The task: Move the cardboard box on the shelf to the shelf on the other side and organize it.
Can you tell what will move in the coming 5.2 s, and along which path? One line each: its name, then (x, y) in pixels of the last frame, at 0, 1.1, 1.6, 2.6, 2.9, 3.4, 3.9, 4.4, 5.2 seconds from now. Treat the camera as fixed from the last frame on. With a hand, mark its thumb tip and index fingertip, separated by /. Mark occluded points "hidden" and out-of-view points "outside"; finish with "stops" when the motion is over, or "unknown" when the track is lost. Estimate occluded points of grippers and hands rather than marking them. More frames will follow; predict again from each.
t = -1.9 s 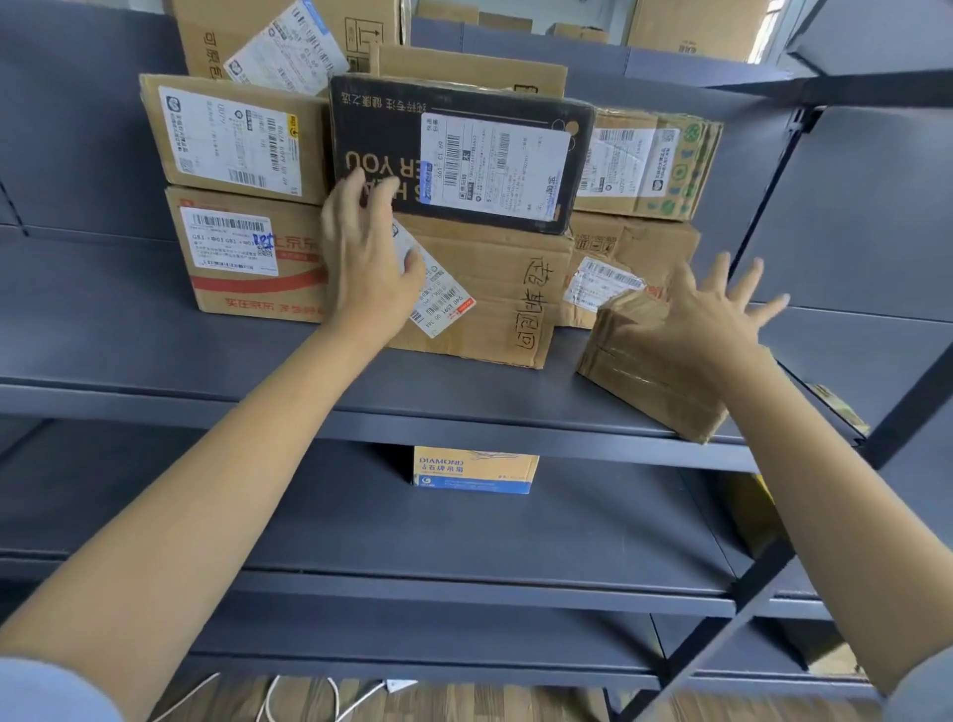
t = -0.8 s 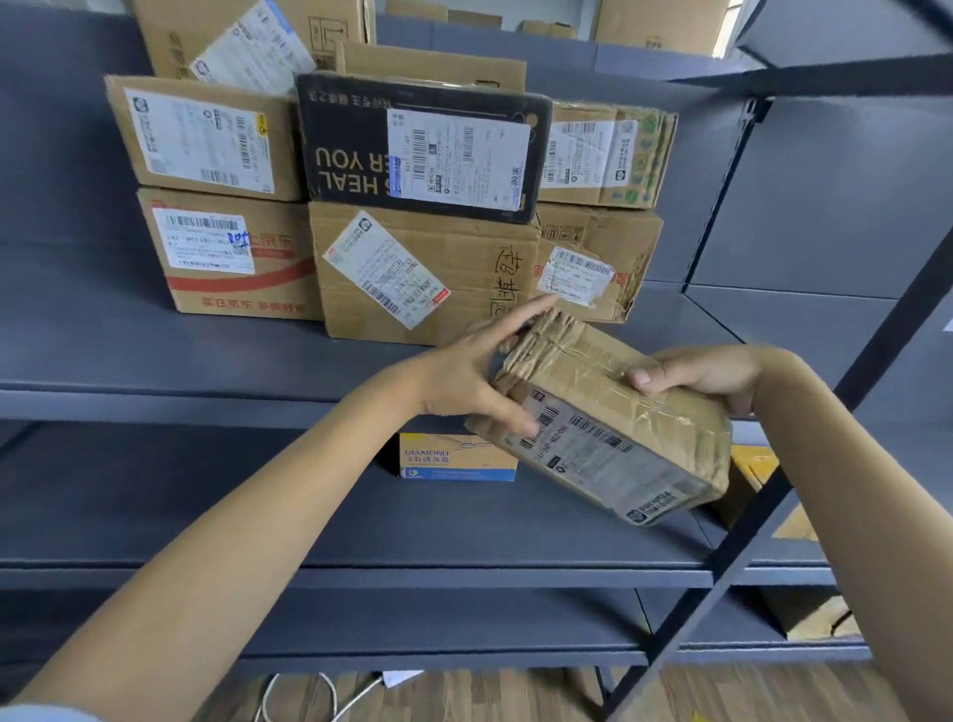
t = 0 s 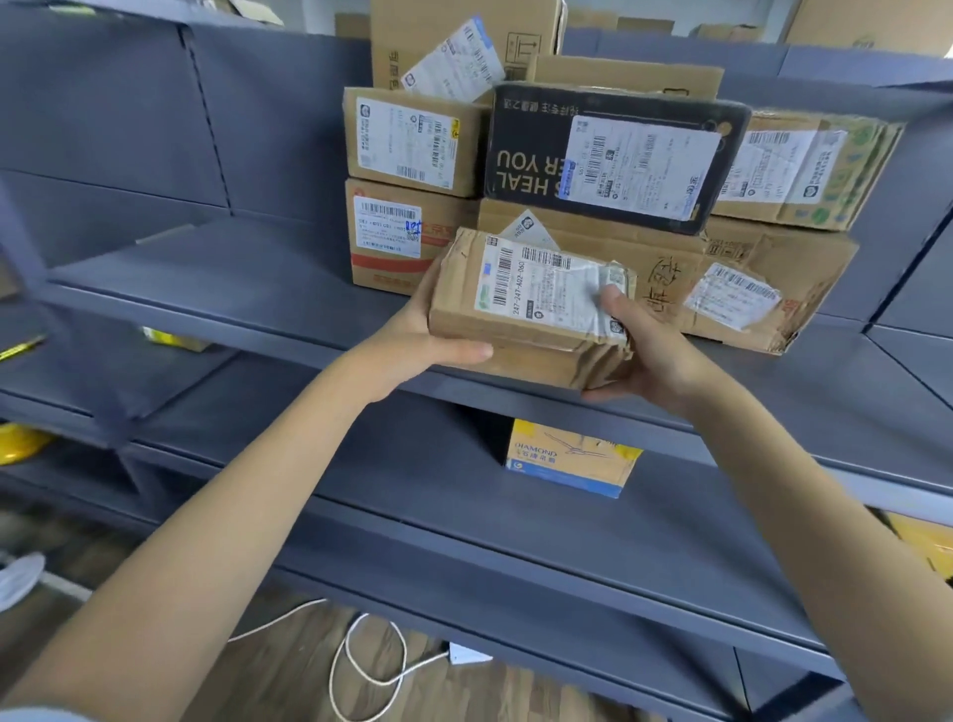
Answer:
small cardboard box with large white label: (533, 308) (363, 25) outside (440, 50) (437, 50) (444, 48) (444, 48) hidden hidden
left hand: (492, 358)/(468, 252) (312, 42)/(303, 12) (374, 12)/outside (403, 51)/(392, 10) (398, 52)/outside (457, 123)/(460, 19) (619, 260)/(669, 161) (925, 533)/outside outside
right hand: (590, 290)/(574, 316) (422, 55)/(459, 9) (460, 17)/outside (469, 62)/outside (469, 51)/outside (502, 93)/(559, 15) (687, 298)/(825, 222) outside outside

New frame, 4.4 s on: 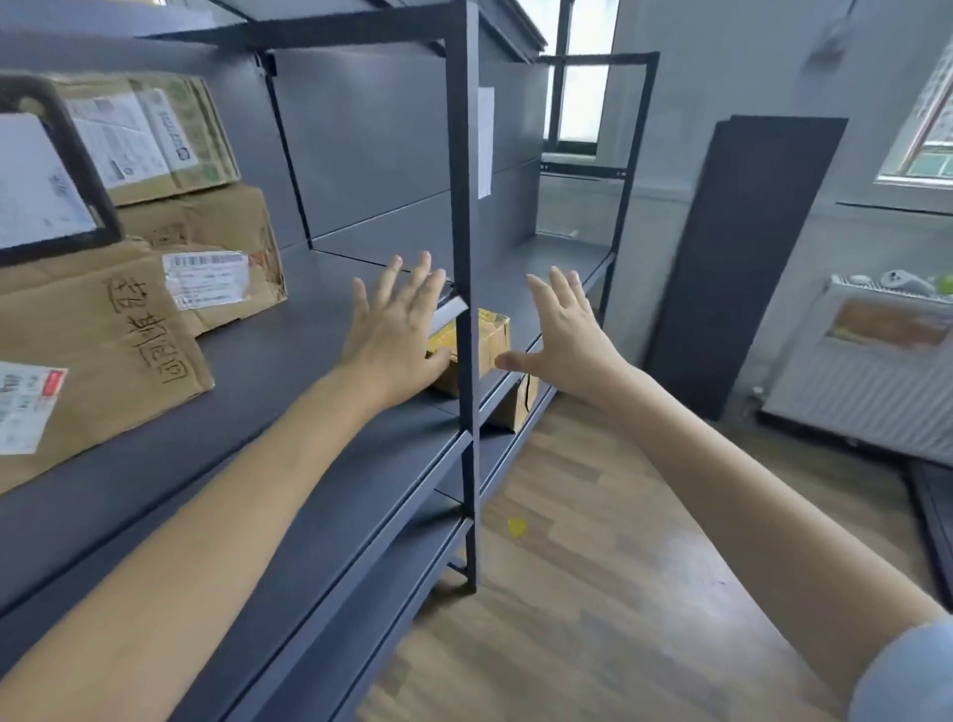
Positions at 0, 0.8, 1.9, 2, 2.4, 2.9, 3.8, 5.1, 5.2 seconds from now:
cardboard box with yellow tape: (476, 342) (476, 342) (476, 342) (476, 342) (462, 338) (483, 319) (479, 318) (470, 319) (469, 318)
left hand: (450, 340)/(438, 263) (558, 363)/(553, 316) (482, 333)/(437, 318) (478, 341)/(429, 334) (475, 355)/(448, 369) (464, 319)/(438, 335) (496, 326)/(447, 301) (485, 326)/(444, 315) (484, 325)/(444, 313)
right hand: (496, 355)/(530, 269) (598, 368)/(608, 317) (513, 317)/(496, 285) (512, 325)/(491, 296) (503, 330)/(482, 311) (517, 309)/(489, 272) (512, 300)/(484, 285) (445, 299)/(403, 271) (448, 298)/(408, 269)

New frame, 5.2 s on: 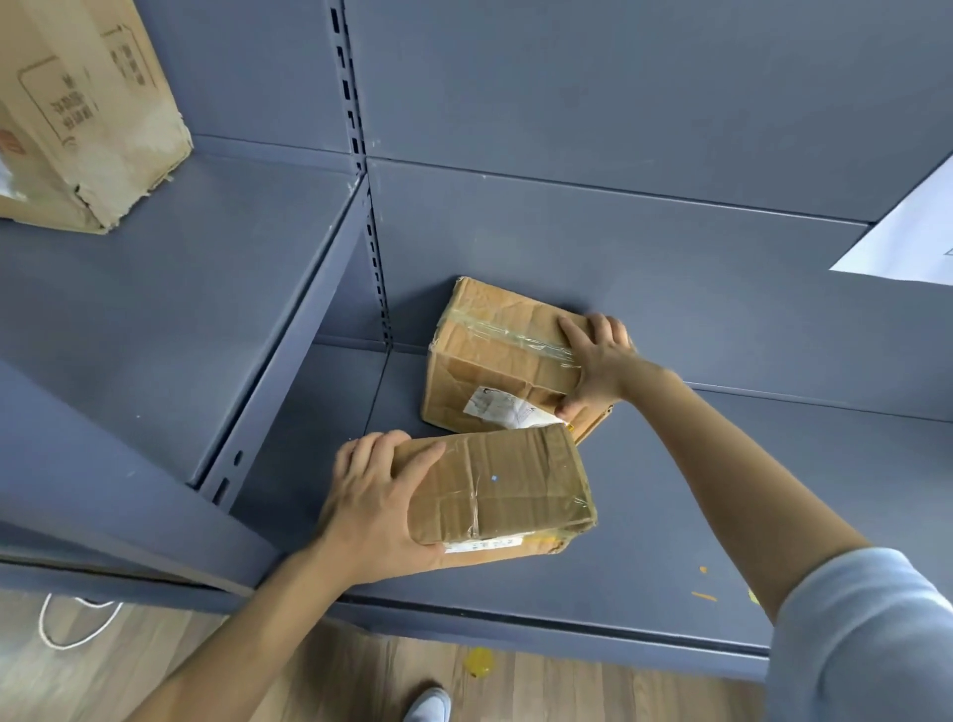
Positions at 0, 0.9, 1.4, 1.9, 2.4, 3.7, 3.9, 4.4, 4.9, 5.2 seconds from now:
cardboard box with yellow tape: (484, 494) (548, 530) (490, 688) outside outside hidden outside outside outside outside
cardboard box with label marked 69: (511, 359) (806, 587) outside outside outside hidden hidden outside outside outside
left hand: (446, 547)/(436, 447) (503, 547)/(479, 466) outside/(415, 658) outside outside unknown
right hand: (554, 415)/(561, 313) (848, 688)/(810, 643) outside outside outside outside outside outside outside outside

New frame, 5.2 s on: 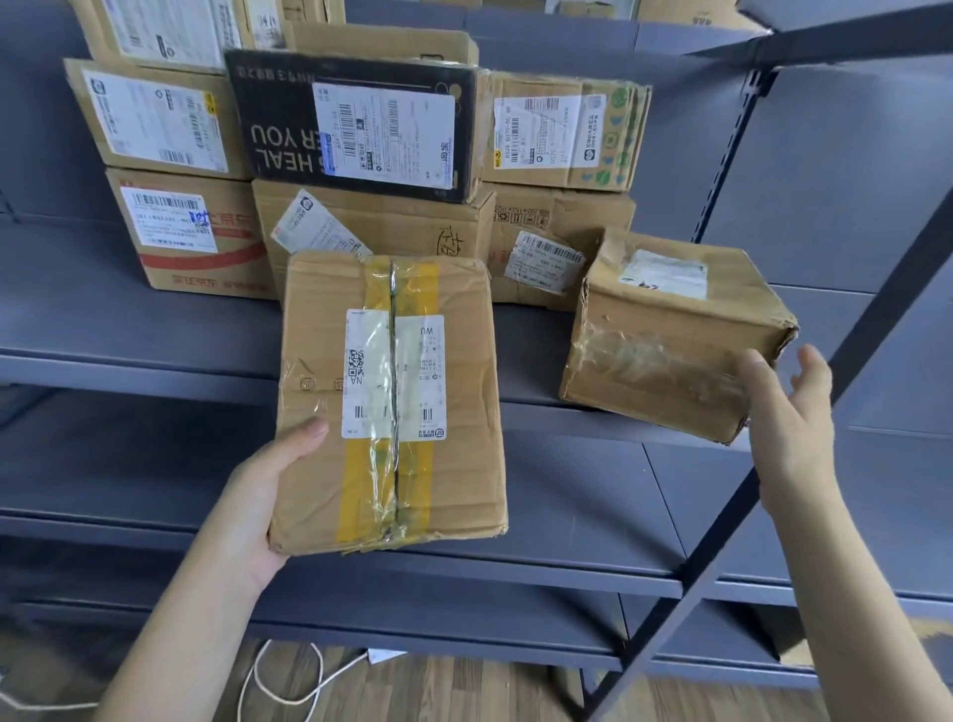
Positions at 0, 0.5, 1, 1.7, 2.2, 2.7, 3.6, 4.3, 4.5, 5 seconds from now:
cardboard box with yellow tape: (392, 402) (325, 387) (209, 327) (285, 310) stops
cardboard box with label marked 69: (673, 333) (674, 330) (676, 329) (670, 328) (634, 358) (651, 274) (577, 289) (581, 281) stops
left hand: (334, 427)/(346, 418) (277, 407)/(293, 411) (252, 328)/(232, 366) (420, 343)/(429, 316) (562, 249)/(538, 254) (545, 263)/(520, 247) (525, 317)/(532, 217) (521, 274)/(535, 195) (511, 284)/(533, 201) (322, 271)/(317, 207)
right hand: (746, 348)/(800, 337) (759, 314)/(751, 323) (760, 312)/(749, 324) (779, 315)/(750, 335) (805, 313)/(771, 359) (761, 296)/(769, 258) (636, 319)/(687, 231) (629, 306)/(682, 218) (610, 304)/(673, 213) (425, 306)/(438, 268)

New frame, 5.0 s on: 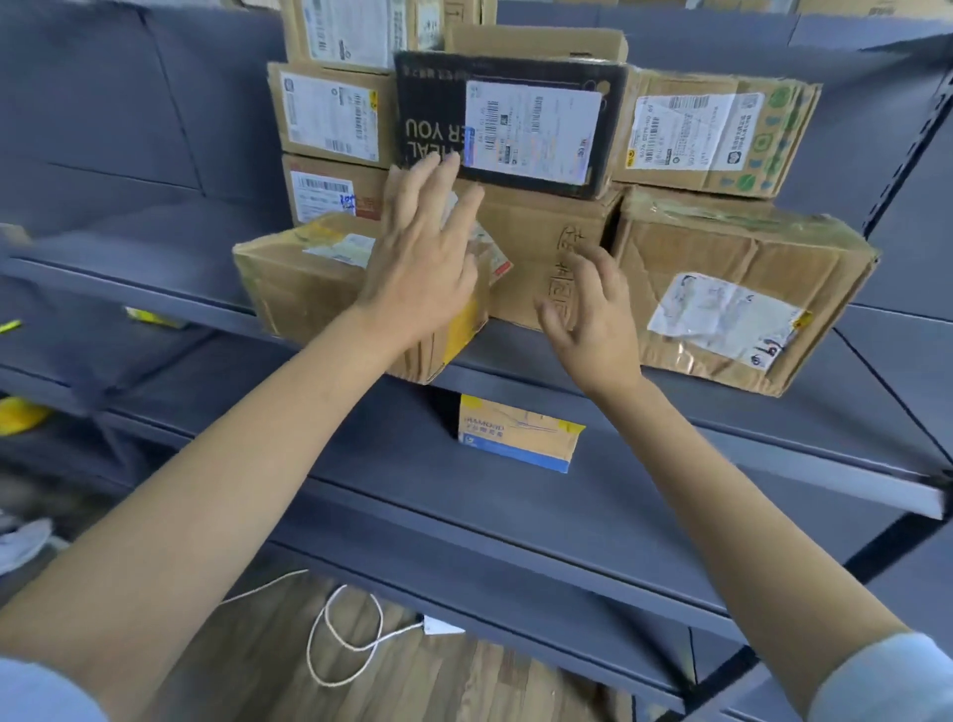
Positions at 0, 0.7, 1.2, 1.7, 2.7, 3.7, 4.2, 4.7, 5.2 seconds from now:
cardboard box with yellow tape: (343, 295) (362, 296) (361, 318) (580, 290) (845, 105) (777, 100) (772, 98) stops
cardboard box with label marked 69: (733, 295) (733, 295) (733, 295) (733, 295) (733, 295) (733, 295) (733, 295) (712, 301) (721, 299)
left hand: (458, 254)/(462, 196) (302, 252)/(276, 265) (308, 341)/(287, 285) (471, 305)/(461, 223) (735, 185)/(729, 58) (723, 180)/(692, 96) (724, 179)/(699, 98) (677, 252)/(669, 171) (645, 284)/(668, 215)
right hand: (545, 298)/(562, 262) (444, 285)/(444, 292) (443, 316)/(467, 268) (695, 292)/(699, 255) (945, 142)/outside (855, 132)/(924, 80) (884, 140)/(942, 119) (863, 234)/(799, 244) (874, 223)/(799, 238)

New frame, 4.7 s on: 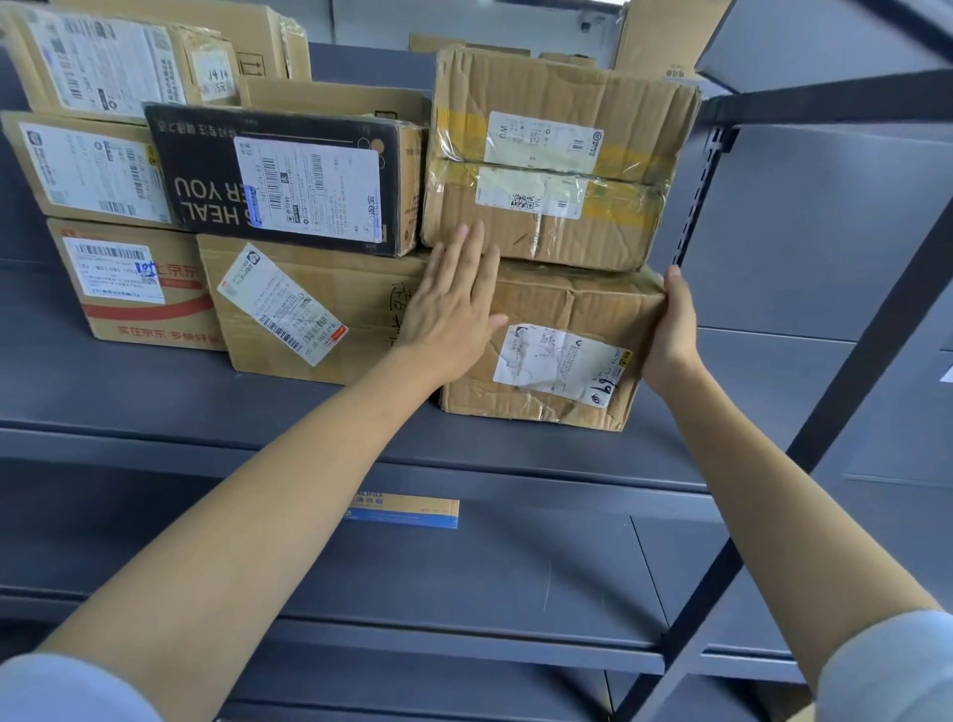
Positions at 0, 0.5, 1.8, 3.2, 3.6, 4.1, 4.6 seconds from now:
cardboard box with label marked 69: (551, 347) (557, 345) (565, 351) (531, 344) (510, 343) stops
left hand: (506, 306)/(485, 229) (478, 343)/(488, 274) (253, 211)/(158, 131) (237, 365)/(251, 320) (212, 351)/(201, 307) (97, 304)/(11, 268) (108, 303)/(75, 245)
right hand: (662, 276)/(615, 287) (667, 267)/(614, 282) (611, 172)/(646, 176) (658, 273)/(623, 288) (667, 275)/(626, 294) (563, 294)/(640, 270) (357, 275)/(438, 213)

